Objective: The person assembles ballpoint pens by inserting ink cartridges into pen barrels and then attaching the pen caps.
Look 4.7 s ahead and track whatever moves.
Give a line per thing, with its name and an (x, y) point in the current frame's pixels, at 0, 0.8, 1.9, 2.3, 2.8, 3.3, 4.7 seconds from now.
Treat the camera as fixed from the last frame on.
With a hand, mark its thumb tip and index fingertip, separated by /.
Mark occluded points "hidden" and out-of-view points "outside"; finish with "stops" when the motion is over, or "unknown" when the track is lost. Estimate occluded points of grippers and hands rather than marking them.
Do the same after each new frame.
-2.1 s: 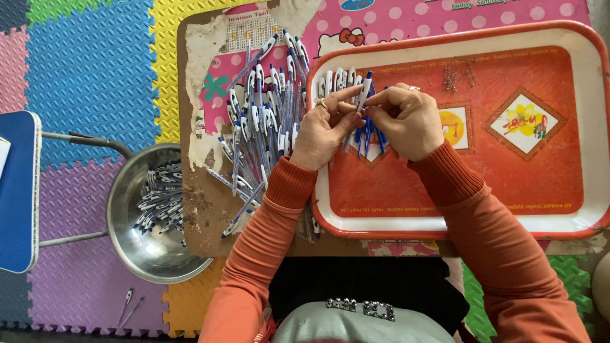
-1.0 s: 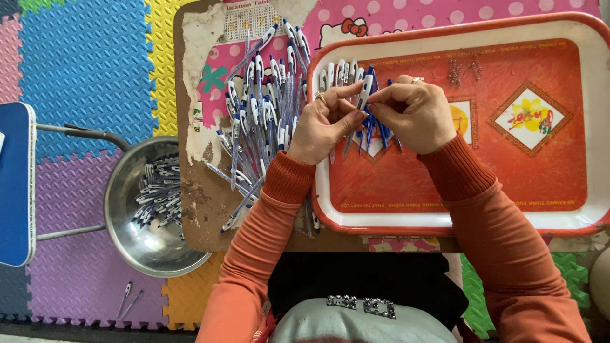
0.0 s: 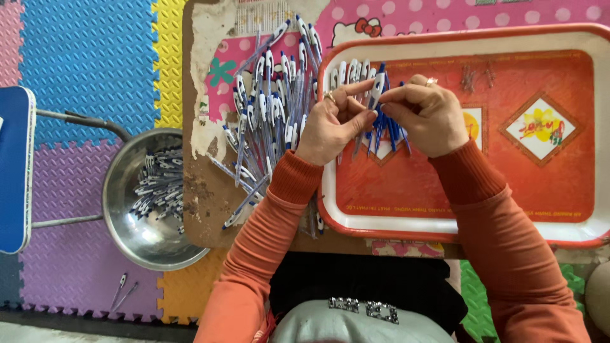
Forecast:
clear pen barrel with white clip: (372, 105) (368, 101) (372, 107) (392, 82) (355, 88) (351, 97) (361, 128)
blue pen plunger: (382, 68) (375, 63) (450, 64) (463, 59) (423, 80) (419, 93) (500, 69)
thin blue poking rod: hidden hidden hidden (468, 65) (433, 93) hidden (506, 56)
left hand: (375, 116)/(372, 84) (370, 109)/(369, 79) (368, 110)/(381, 93) (354, 96)/(363, 82) (330, 92)/(316, 71) (330, 92)/(316, 66) (369, 129)/(369, 123)
right hand: (384, 105)/(382, 100) (384, 106)/(382, 98) (431, 71)/(422, 76) (437, 68)/(433, 60) (404, 92)/(397, 85) (383, 112)/(376, 107) (455, 73)/(468, 77)

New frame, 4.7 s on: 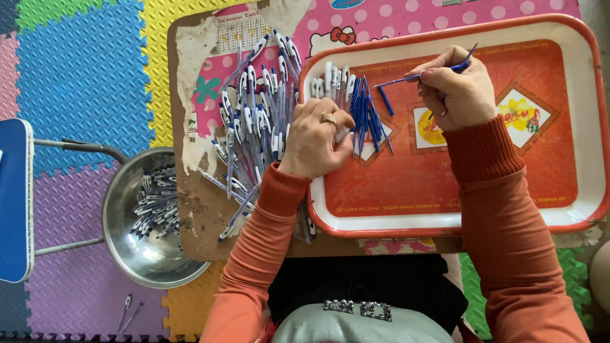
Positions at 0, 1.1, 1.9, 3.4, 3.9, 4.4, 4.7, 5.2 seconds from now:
clear pen barrel with white clip: (341, 133) (333, 116) hidden hidden hidden hidden hidden hidden
blue pen plunger: (457, 68) hidden (386, 104) hidden hidden hidden hidden hidden
thin blue poking rod: (470, 54) (395, 104) (488, 60) (394, 94) (394, 97) (391, 98) (389, 99) hidden
left hand: (349, 134)/(349, 127) (353, 116)/(347, 116) (321, 120)/(323, 115) (276, 145)/(274, 143) (286, 154)/(279, 154) (277, 146)/(273, 151) (300, 130)/(283, 135) (320, 116)/(318, 115)
right hand: (425, 74)/(438, 77) (360, 108)/(359, 103) (462, 63)/(460, 69) (382, 108)/(385, 91) (377, 108)/(382, 92) (378, 110)/(379, 94) (376, 110)/(378, 96) (380, 87)/(368, 72)

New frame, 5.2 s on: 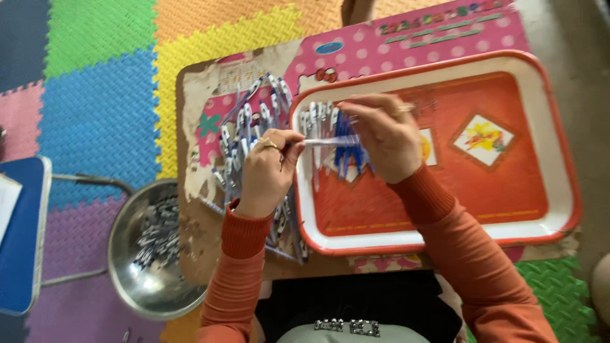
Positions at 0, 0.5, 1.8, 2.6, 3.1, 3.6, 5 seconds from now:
clear pen barrel with white clip: (322, 142) (316, 120) (329, 133) (334, 137) (339, 140) (335, 142) (334, 143)
blue pen plunger: hidden hidden (332, 105) (342, 98) (364, 109) stops
left hand: (302, 144)/(301, 143) (328, 132)/(322, 123) (332, 141)/(339, 123) (335, 144)/(333, 122) (333, 150)/(343, 137) (326, 149)/(345, 141) (326, 148)/(343, 140)
right hand: (350, 117)/(338, 106) (334, 132)/(328, 127) (342, 136)/(338, 129) (347, 138)/(345, 131) (362, 114)/(359, 114) (357, 108)/(350, 114) (359, 111)/(355, 116)

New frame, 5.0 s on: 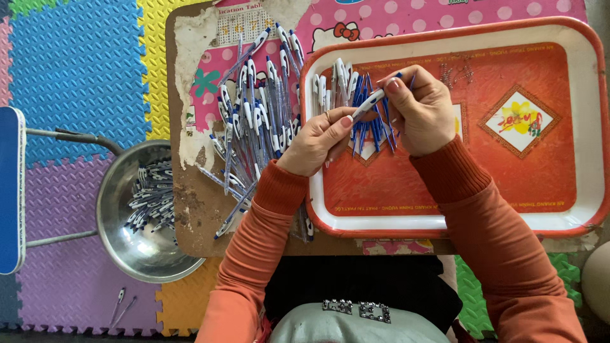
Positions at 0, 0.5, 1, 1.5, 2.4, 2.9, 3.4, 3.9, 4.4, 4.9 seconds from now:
clear pen barrel with white clip: (356, 114) (363, 113) (360, 116) (356, 111) (347, 103) (344, 102) (345, 102) (348, 103) (317, 86) hidden
blue pen plunger: (395, 79) (401, 76) (413, 74) (398, 80) (471, 49) (459, 53) hidden hidden hidden hidden
blue ink cartridge: hidden hidden hidden hidden (414, 77) (422, 92) (393, 134) hidden hidden hidden
thin blue poking rod: (412, 82) (419, 78) (417, 84) (414, 89) hidden hidden (409, 93) (453, 75) (499, 56) (461, 68)
left hand: (347, 119)/(366, 111) (357, 124)/(369, 109) (357, 126)/(366, 107) (349, 117)/(362, 112) (347, 110)/(349, 102) (352, 109)/(348, 120) (351, 111)/(352, 108) (358, 111)/(355, 110) (329, 94)/(331, 78) (346, 113)/(338, 75)
right hand: (391, 78)/(384, 83) (395, 73)/(407, 90) (440, 49)/(434, 65) (383, 87)/(383, 87) (459, 42)/(457, 54) (440, 60)/(443, 72) (393, 97)/(390, 94) (375, 96)/(375, 94) (466, 58)/(479, 57) (361, 110)/(368, 81)

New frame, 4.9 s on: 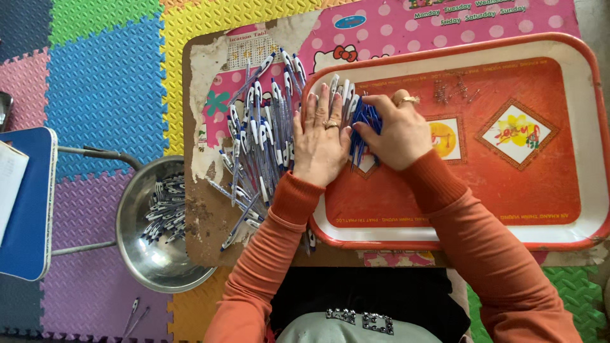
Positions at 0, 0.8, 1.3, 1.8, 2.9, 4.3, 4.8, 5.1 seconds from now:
clear pen barrel with white clip: hidden (267, 151) (282, 135) (351, 117) (351, 124) stops
blue pen plunger: hidden hidden hidden (356, 85) (363, 93) (361, 93) (349, 87) (367, 97)
thin blue poking rod: (455, 85) (399, 104) hidden hidden hidden hidden hidden (407, 97)
left hand: (346, 129)/(339, 94) (278, 150)/(259, 131) (277, 128)/(275, 106) (341, 120)/(347, 103) (343, 129)/(348, 111) (344, 127)/(346, 108) (348, 127)/(343, 106) (344, 128)/(352, 113)
right hand: (360, 126)/(366, 99) (375, 107)/(387, 90) (388, 107)/(378, 99) (368, 117)/(366, 107) (363, 126)/(360, 119) (361, 127)/(360, 120) (359, 124)/(355, 117) (388, 95)/(380, 91)

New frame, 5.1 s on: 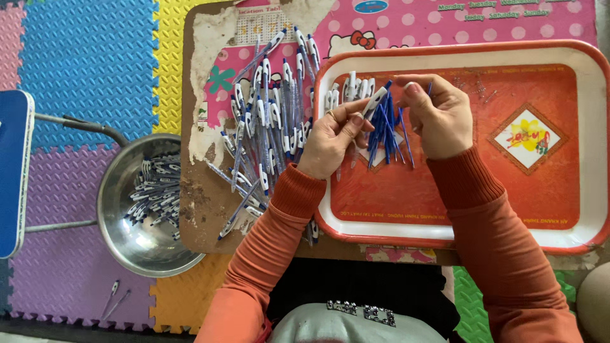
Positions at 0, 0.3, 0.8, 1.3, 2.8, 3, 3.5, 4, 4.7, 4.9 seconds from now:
clear pen barrel with white clip: (365, 114) (374, 118) (374, 121) (367, 114) (317, 95) (312, 95) (333, 103) (343, 114) (349, 107) (349, 117)
blue pen plunger: (387, 86) (401, 96) (416, 82) (403, 85) (400, 92) hidden hidden hidden hidden hidden
blue ink cartridge: hidden hidden hidden hidden (388, 104) (378, 125) hidden hidden hidden hidden
thin blue poking rod: (430, 90) (433, 87) (431, 92) (429, 96) (440, 93) (430, 105) (422, 106) (409, 109) (424, 109) hidden
left hand: (360, 117)/(368, 102) (365, 122)/(378, 111) (367, 125)/(379, 112) (364, 121)/(375, 104) (282, 87)/(261, 74) (281, 88)/(265, 76) (306, 92)/(289, 77) (333, 114)/(314, 86) (318, 108)/(312, 72) (332, 112)/(333, 83)
right hand: (410, 86)/(401, 81) (407, 85)/(401, 88) (424, 78)/(414, 80) (401, 96)/(399, 92) (403, 103)/(406, 93) (397, 122)/(397, 112) (394, 96)/(386, 104) (381, 112)/(366, 115) (388, 112)/(380, 107) (369, 133)/(369, 121)

